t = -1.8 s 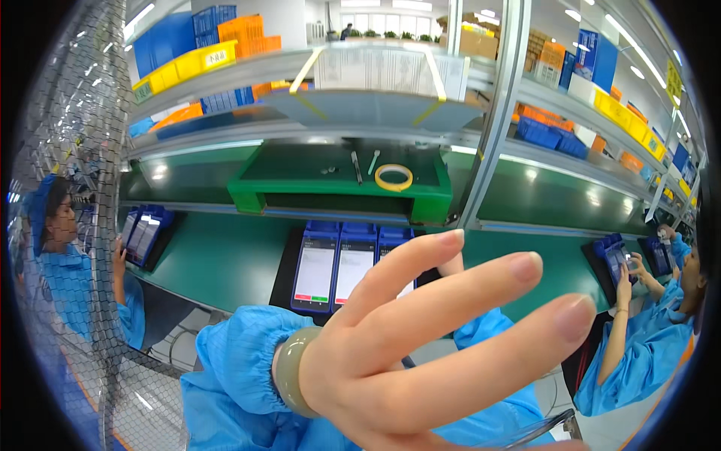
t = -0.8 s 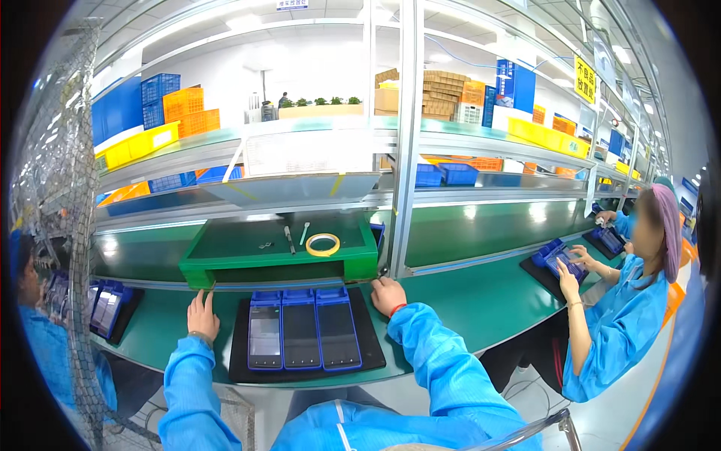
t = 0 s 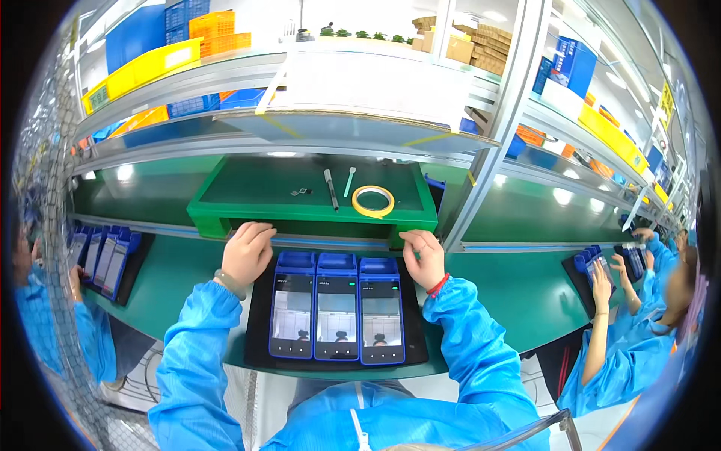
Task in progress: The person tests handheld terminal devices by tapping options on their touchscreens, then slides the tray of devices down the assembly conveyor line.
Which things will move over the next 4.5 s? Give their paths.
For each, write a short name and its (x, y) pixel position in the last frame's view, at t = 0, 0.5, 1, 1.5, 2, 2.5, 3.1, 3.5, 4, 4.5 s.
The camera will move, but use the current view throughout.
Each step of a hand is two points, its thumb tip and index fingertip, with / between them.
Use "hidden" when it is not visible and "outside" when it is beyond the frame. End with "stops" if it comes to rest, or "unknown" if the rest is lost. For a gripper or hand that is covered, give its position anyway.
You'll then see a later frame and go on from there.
left hand: (265, 243)/(271, 233) (308, 207)/(306, 184) (301, 210)/(299, 194) (272, 229)/(284, 213) (276, 235)/(290, 223) (284, 235)/(293, 223) (279, 233)/(286, 222) (257, 197)/(260, 189) (217, 139)/(216, 149) (216, 136)/(212, 126)
right hand: (408, 246)/(404, 236) (424, 247)/(420, 241) (423, 251)/(420, 243) (426, 255)/(422, 249) (435, 260)/(430, 256) (448, 268)/(444, 267) (448, 277)/(447, 278) (448, 275)/(446, 275) (445, 272)/(442, 271) (448, 277)/(446, 277)

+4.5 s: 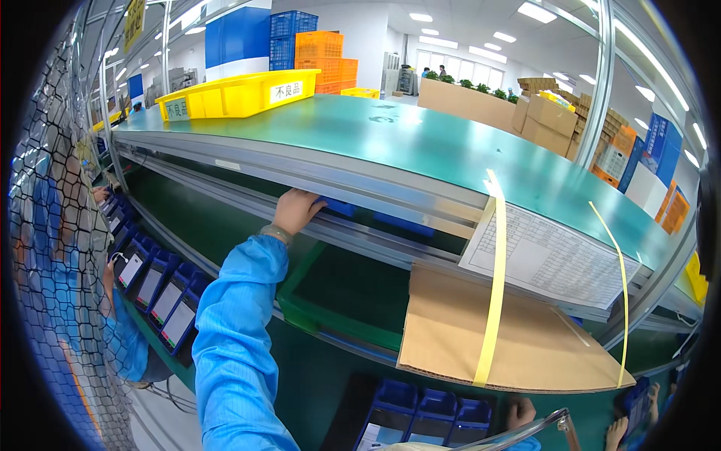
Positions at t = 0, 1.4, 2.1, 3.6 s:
left hand: (325, 205)/(323, 190) (295, 355)/(296, 330) unknown
right hand: (516, 403)/(514, 402) (511, 418)/(509, 412) outside outside

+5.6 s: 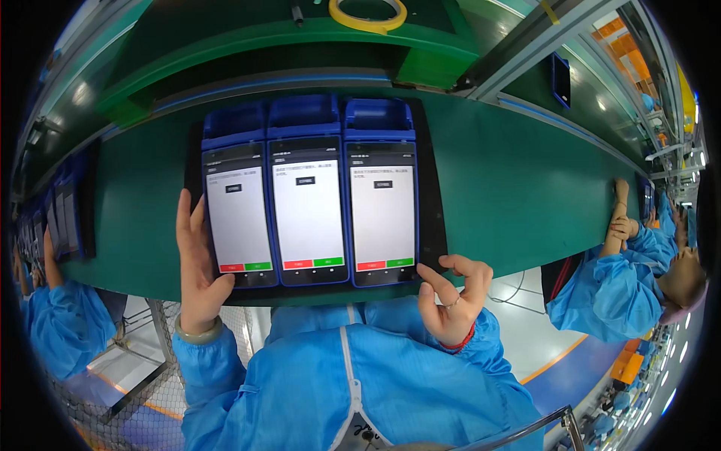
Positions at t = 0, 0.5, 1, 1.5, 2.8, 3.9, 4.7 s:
right hand: (421, 286)/(420, 269) (440, 269)/(442, 249) (440, 270)/(445, 254) (395, 291)/(394, 270) (416, 282)/(421, 261) (389, 294)/(384, 276) (420, 264)/(424, 239)

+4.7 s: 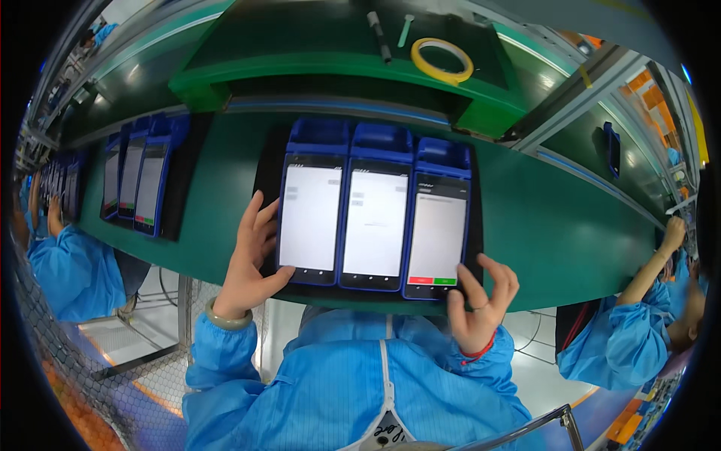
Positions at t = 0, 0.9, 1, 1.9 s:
black tray: (372, 215) (412, 226) (447, 230) (576, 255)
blue handheld terminal: (312, 205) (358, 209) (391, 223) (578, 252)
blue handheld terminal: (376, 210) (411, 220) (446, 231) (595, 257)
blue handheld terminal: (438, 222) (465, 232) (495, 240) (609, 260)
left hand: (288, 272)/(259, 194) (280, 239)/(302, 207) (315, 260)/(344, 214) (535, 287)/(541, 246)
right hand: (454, 295)/(461, 272) (491, 317)/(504, 306) (496, 326)/(509, 315) (465, 303)/(467, 300)

